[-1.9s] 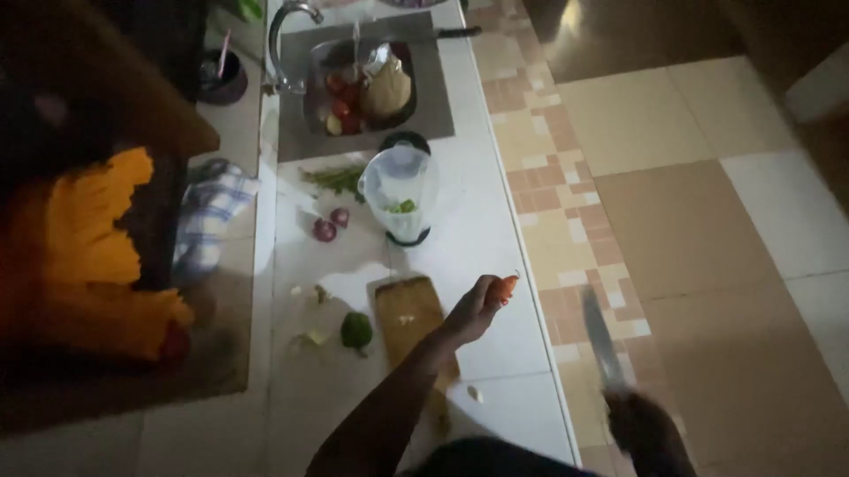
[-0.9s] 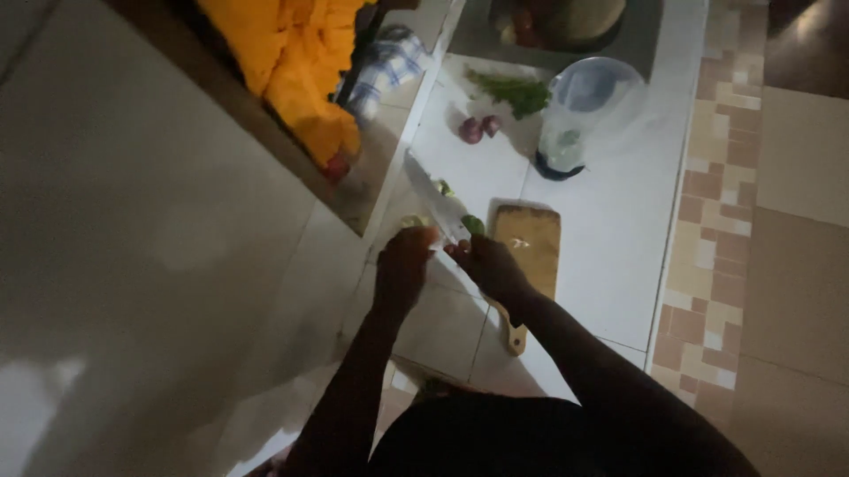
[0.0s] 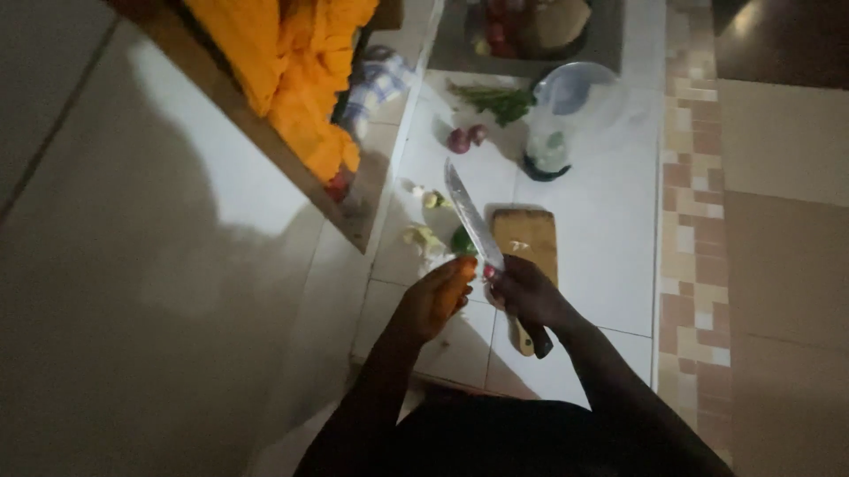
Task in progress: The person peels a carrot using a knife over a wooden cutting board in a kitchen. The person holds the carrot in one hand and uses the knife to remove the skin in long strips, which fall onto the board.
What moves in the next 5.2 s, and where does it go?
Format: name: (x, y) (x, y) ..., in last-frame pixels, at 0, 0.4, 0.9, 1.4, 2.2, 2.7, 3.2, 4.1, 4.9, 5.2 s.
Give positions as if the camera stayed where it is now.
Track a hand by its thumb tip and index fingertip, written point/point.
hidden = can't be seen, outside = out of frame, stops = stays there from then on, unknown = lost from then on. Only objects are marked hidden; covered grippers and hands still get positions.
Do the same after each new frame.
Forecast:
orange carrot: (464, 269) (492, 290) (509, 280) (518, 273) (541, 266) (562, 263) (552, 256) (509, 263) (512, 251) (519, 257)
large kitchen knife with dark handle: (490, 252) (540, 240) (548, 242) (554, 233) (563, 235) (567, 238) (567, 241) (531, 244) (561, 209) (573, 206)
left hand: (465, 269)/(470, 260) (504, 263)/(513, 265) (520, 255)/(530, 257) (531, 243)/(534, 247) (547, 241)/(554, 248) (573, 233)/(583, 240) (564, 231)/(580, 233) (514, 226)/(517, 238) (513, 222)/(513, 225) (528, 231)/(539, 226)
right hand: (489, 269)/(485, 273) (527, 274)/(532, 274) (544, 263)/(537, 272) (546, 247)/(534, 256) (564, 249)/(552, 268) (569, 261)/(563, 277) (550, 270)/(556, 282) (530, 258)/(536, 286) (541, 237)/(549, 236) (555, 238)/(556, 231)

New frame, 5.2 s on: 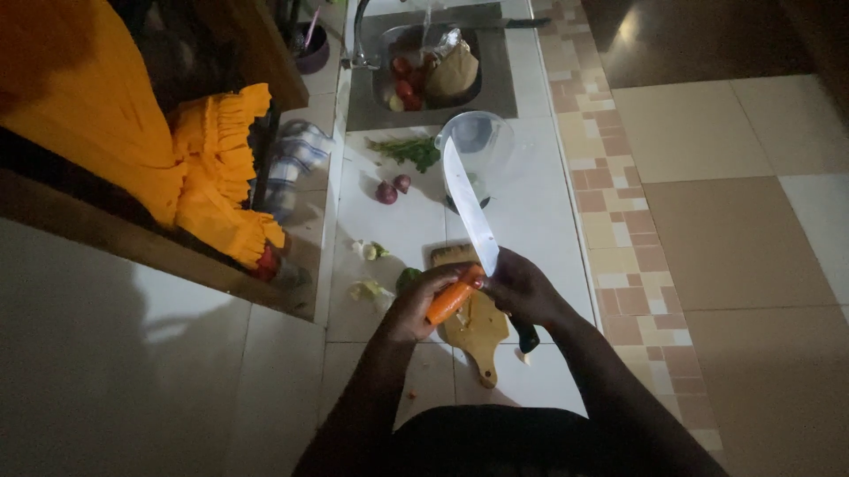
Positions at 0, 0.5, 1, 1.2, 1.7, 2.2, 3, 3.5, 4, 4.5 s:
orange carrot: (452, 297) (455, 299) (459, 294) (460, 293) (463, 292) (461, 291) (461, 279) (456, 272) (443, 270) (426, 287)
large kitchen knife with dark handle: (483, 242) (480, 254) (483, 249) (475, 255) (476, 255) (472, 263) (455, 275) (454, 284) (451, 290) (458, 293)
left hand: (454, 271)/(465, 263) (460, 271)/(468, 259) (465, 268)/(473, 262) (464, 267)/(467, 265) (464, 266)/(459, 271) (465, 261)/(465, 263) (462, 252)/(467, 257) (460, 247)/(461, 260) (442, 258)/(446, 281) (419, 262)/(424, 251)
right hand: (472, 276)/(475, 268) (475, 281)/(475, 283) (473, 279)/(474, 274) (476, 279)/(471, 276) (473, 279)/(467, 271) (461, 286)/(467, 298) (461, 303)/(467, 320) (457, 307)/(464, 325) (437, 310)/(455, 325) (461, 296)/(461, 318)

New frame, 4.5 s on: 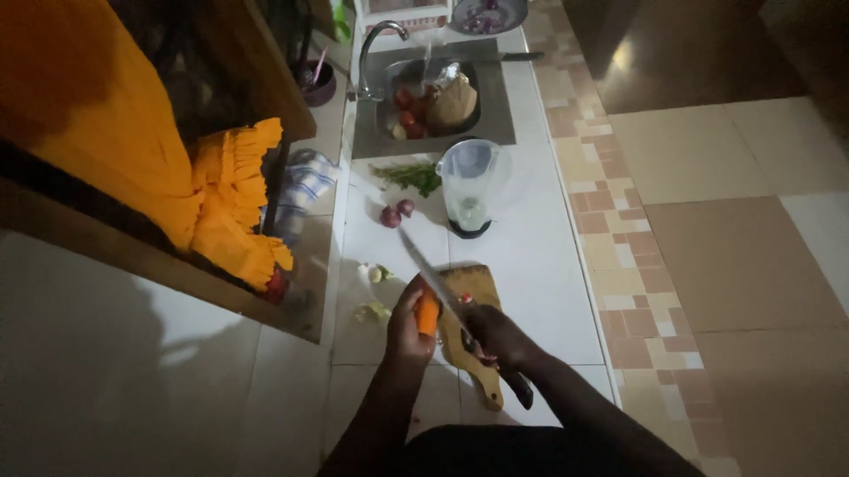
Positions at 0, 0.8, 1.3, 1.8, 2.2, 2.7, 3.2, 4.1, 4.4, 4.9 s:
orange carrot: (428, 309) (455, 322) (455, 327) (455, 329) (456, 328) (459, 324) (459, 325) (462, 321) (460, 319) (456, 310)
large kitchen knife with dark handle: (459, 314) (486, 269) (486, 274) (481, 285) (475, 287) (476, 290) (467, 297) (465, 304) (466, 303) (455, 317)
left hand: (421, 284)/(426, 273) (463, 299)/(476, 284) (461, 300)/(477, 298) (470, 341)/(468, 304) (461, 298)/(463, 304) (463, 294)/(468, 304) (461, 294)/(470, 294) (466, 289)/(479, 287) (463, 287)/(476, 285) (452, 286)/(459, 285)
right hand: (462, 317)/(463, 339) (476, 300)/(478, 284) (479, 313)/(472, 294) (482, 312)/(475, 312) (475, 316)/(465, 307) (473, 311)/(468, 301) (471, 315)/(468, 325) (471, 323)/(469, 334) (466, 322)/(464, 331) (454, 329)/(462, 346)

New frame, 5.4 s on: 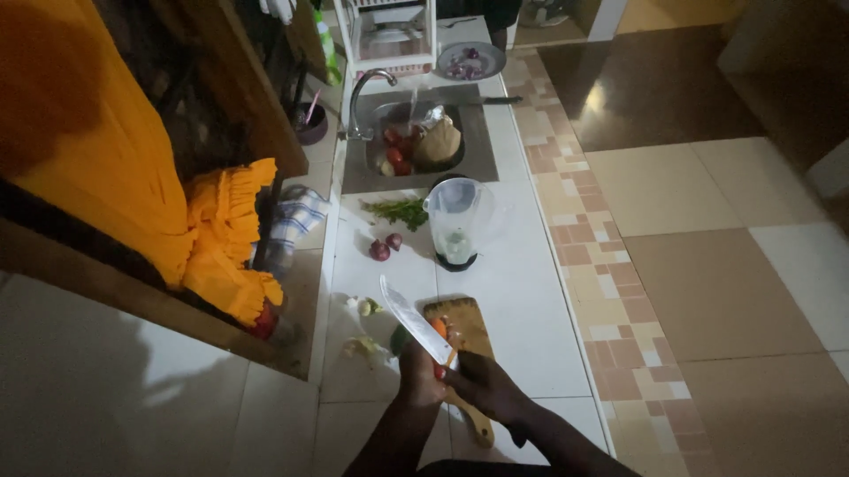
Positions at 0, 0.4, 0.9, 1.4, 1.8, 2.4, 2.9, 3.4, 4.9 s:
orange carrot: (439, 339) (433, 358) (438, 344) (454, 336) (459, 338) (461, 339) (464, 335) (463, 331) (455, 322)
large kitchen knife with dark handle: (442, 351) (441, 346) (463, 321) (486, 292) (493, 290) (493, 293) (481, 299) (471, 311) (442, 338)
left hand: (432, 320)/(441, 322) (418, 328)/(429, 327) (432, 320)/(440, 316) (458, 310)/(469, 297) (463, 316)/(475, 303) (467, 317)/(481, 305) (470, 307)/(476, 306) (467, 303)/(476, 301) (439, 320)/(452, 311)
right hand: (437, 370)/(450, 383) (444, 360)/(449, 374) (462, 329)/(462, 352) (472, 320)/(473, 315) (477, 319)/(477, 313) (484, 325)/(481, 314) (472, 320)/(468, 317) (472, 329)/(467, 344) (443, 348)/(456, 372)

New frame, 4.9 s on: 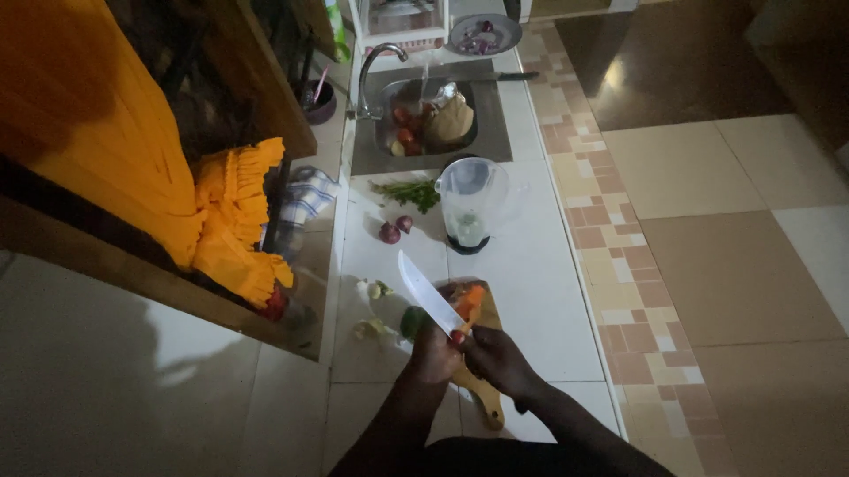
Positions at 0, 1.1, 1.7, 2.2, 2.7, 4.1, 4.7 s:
orange carrot: (466, 307) (464, 318) (466, 322) (471, 313) (471, 311) (466, 301) (446, 305)
large kitchen knife with dark handle: (452, 323) (497, 277) (481, 294) (472, 301) (468, 304) (467, 302) (466, 325)
left hand: (449, 305)/(462, 296) (454, 301)/(470, 280) (464, 303)/(471, 284) (465, 299)/(475, 283) (460, 291)/(474, 277) (449, 286)/(461, 274) (432, 289)/(445, 284)
right hand: (454, 334)/(466, 357) (484, 305)/(484, 301) (482, 321)/(479, 310) (471, 315)/(476, 344) (468, 324)/(474, 343) (458, 333)/(475, 343) (466, 325)/(481, 365)

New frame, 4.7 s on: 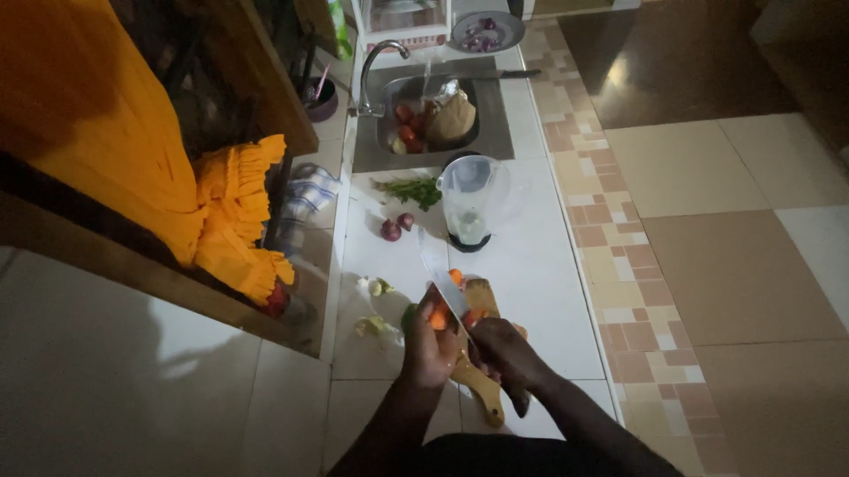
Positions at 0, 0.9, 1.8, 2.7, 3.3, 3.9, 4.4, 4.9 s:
orange carrot: (446, 302) (466, 321) (473, 316) (479, 316) (472, 309) (452, 312) (425, 319) (446, 333)
large kitchen knife with dark handle: (466, 322) (502, 277) (500, 284) (480, 305) (475, 308) (445, 328) (464, 323) (478, 287)
left hand: (432, 286)/(445, 282) (462, 301)/(476, 283) (469, 300)/(478, 280) (473, 295)/(486, 282) (463, 290)/(475, 285) (445, 301)/(450, 295) (430, 304)/(432, 288) (441, 304)/(459, 300)
right hand: (465, 322)/(481, 362) (490, 307)/(490, 298) (475, 317)/(486, 278) (471, 320)/(471, 336) (463, 344)/(463, 328) (445, 353)/(462, 368) (455, 329)/(469, 354) (445, 323)/(464, 290)

